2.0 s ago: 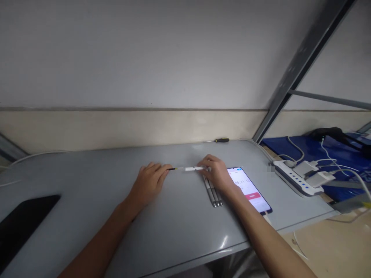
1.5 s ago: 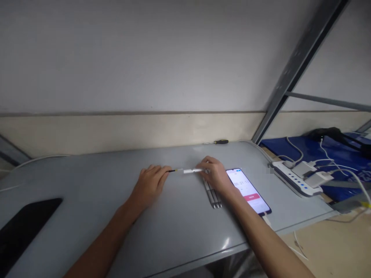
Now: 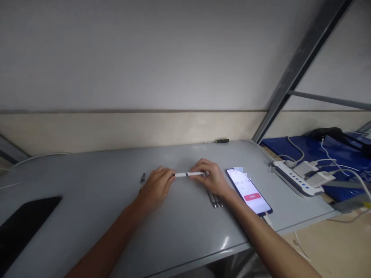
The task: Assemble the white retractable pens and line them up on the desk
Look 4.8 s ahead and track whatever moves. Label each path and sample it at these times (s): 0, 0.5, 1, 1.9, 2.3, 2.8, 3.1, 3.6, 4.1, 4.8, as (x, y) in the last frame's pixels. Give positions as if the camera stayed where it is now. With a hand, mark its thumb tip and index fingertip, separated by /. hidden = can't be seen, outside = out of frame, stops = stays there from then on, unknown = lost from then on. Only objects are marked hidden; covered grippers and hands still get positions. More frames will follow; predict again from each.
white retractable pen: (180, 175) (179, 174) (179, 174) (177, 173) (177, 173) (178, 177) (177, 177) (208, 169) (211, 173) (210, 173)
left hand: (176, 177)/(178, 179) (174, 175)/(176, 178) (174, 176)/(177, 179) (173, 175)/(175, 177) (171, 175)/(172, 181) (170, 177)/(167, 187) (167, 178)/(166, 187) (174, 180)/(175, 178) (170, 174)/(170, 177) (169, 174)/(169, 175)
right hand: (190, 176)/(191, 175) (192, 173)/(193, 176) (191, 175)/(192, 172) (191, 174)/(191, 171) (190, 176)/(190, 175) (188, 177)/(187, 177) (187, 177)/(186, 179) (205, 155)/(202, 157) (209, 153)/(208, 149) (208, 153)/(207, 150)

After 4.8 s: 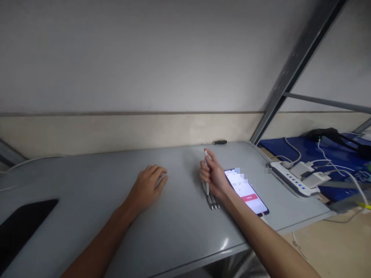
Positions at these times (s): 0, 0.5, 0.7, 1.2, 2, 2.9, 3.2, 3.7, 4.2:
white retractable pen: (207, 176) (216, 169) (217, 178) (217, 191) hidden hidden hidden (212, 182) (212, 182)
black and clear pen: (140, 181) (140, 181) (140, 181) (130, 220) (176, 185) (176, 175) (177, 177) (186, 193) (184, 193)
left hand: (166, 177)/(167, 178) (153, 174)/(151, 173) (151, 175)/(147, 174) (151, 178)/(145, 176) (176, 186)/(180, 180) (168, 178)/(173, 178) (168, 178)/(173, 177) (173, 191)/(184, 190) (173, 189)/(177, 193)
right hand: (205, 156)/(204, 153) (210, 156)/(209, 155) (211, 165)/(210, 165) (210, 169)/(212, 171) (184, 184)/(180, 180) (188, 172)/(191, 184) (189, 178)/(191, 187) (186, 216)/(190, 206) (185, 200)/(189, 204)

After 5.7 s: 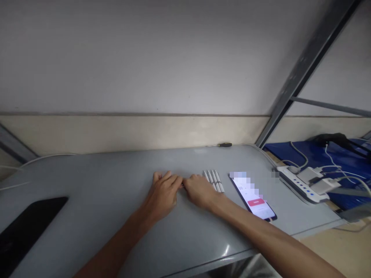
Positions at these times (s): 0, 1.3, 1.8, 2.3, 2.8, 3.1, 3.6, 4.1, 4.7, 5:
black and clear pen: (183, 184) (189, 187) (191, 185) (181, 178) (178, 178) (178, 175) (182, 174) stops
left hand: (173, 185)/(178, 191) (177, 186)/(184, 188) (184, 185)/(185, 188) (177, 179)/(179, 187) (175, 180)/(175, 184) (171, 176)/(176, 178) (175, 176)/(177, 179) (176, 176)/(177, 179) (176, 177)/(178, 180) (176, 178)/(181, 177)
right hand: (189, 186)/(186, 189) (181, 203)/(186, 202) (190, 191)/(193, 194) (186, 177)/(186, 180) (182, 180)/(182, 181) (183, 176)/(182, 179) (190, 176)/(189, 172) (190, 176)/(187, 176) (188, 176)/(185, 175) (193, 176)/(190, 176)

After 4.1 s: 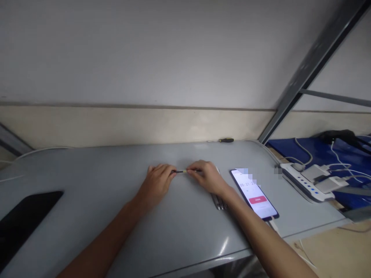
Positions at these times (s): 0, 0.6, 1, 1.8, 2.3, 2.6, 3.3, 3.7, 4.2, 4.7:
left hand: (174, 173)/(175, 176) (175, 174)/(176, 177) (175, 175)/(180, 174) (169, 170)/(176, 168) (174, 174)/(178, 172) (178, 177)/(177, 180) stops
right hand: (189, 172)/(186, 173) (187, 173)/(184, 172) (192, 172)/(189, 172) (198, 165)/(196, 163) (191, 173)/(187, 172) (189, 175)/(188, 177) (189, 176)/(190, 172) (191, 171)/(192, 176) (191, 171)/(193, 178) (189, 174)/(190, 175)

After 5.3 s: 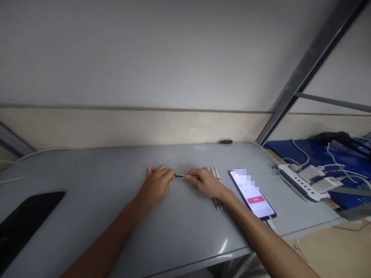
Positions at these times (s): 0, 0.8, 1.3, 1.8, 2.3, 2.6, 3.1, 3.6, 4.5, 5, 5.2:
black and clear pen: (180, 176) (184, 171) (209, 171) (210, 170) (210, 171) (203, 173) (195, 174) (204, 179) (201, 185) (193, 172) (185, 167)
bunch of white pens: (215, 188) (215, 188) (215, 188) (215, 188) (215, 188) (215, 188) (215, 188) (215, 180) (202, 189) (181, 181) (173, 173)
left hand: (169, 176)/(172, 182) (179, 178)/(181, 174) (176, 176)/(179, 174) (176, 175)/(178, 174) (175, 175)/(178, 174) (175, 175)/(178, 174) (176, 176)/(180, 175) (176, 176)/(180, 175) (176, 176)/(181, 175) (174, 172)/(179, 167) (165, 166)/(175, 160)
right hand: (185, 176)/(191, 185) (191, 165)/(195, 169) (208, 153)/(205, 146) (207, 152)/(207, 145) (208, 152)/(211, 151) (199, 158)/(197, 156) (193, 173)/(194, 173) (204, 181)/(210, 166) (201, 191)/(201, 191) (173, 174)/(188, 172) (165, 176)/(179, 173)

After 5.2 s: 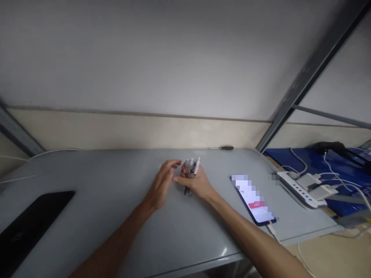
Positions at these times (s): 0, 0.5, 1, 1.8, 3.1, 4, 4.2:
black and clear pen: (191, 171) (181, 176) (175, 178) (167, 178) (169, 191) (162, 205) (160, 206)
bunch of white pens: (191, 174) (180, 177) (175, 179) (169, 180) (173, 187) (167, 197) (165, 198)
white retractable pen: hidden hidden hidden hidden (177, 187) (195, 185) (195, 187)
left hand: (172, 170)/(181, 164) (186, 181)/(187, 166) (185, 175)/(183, 173) (182, 178)/(176, 177) (184, 174)/(182, 183) (180, 181)/(174, 186) (175, 180)/(169, 179)
right hand: (172, 179)/(185, 176) (170, 187)/(172, 183) (171, 189)/(167, 180) (167, 198)/(166, 190) unknown

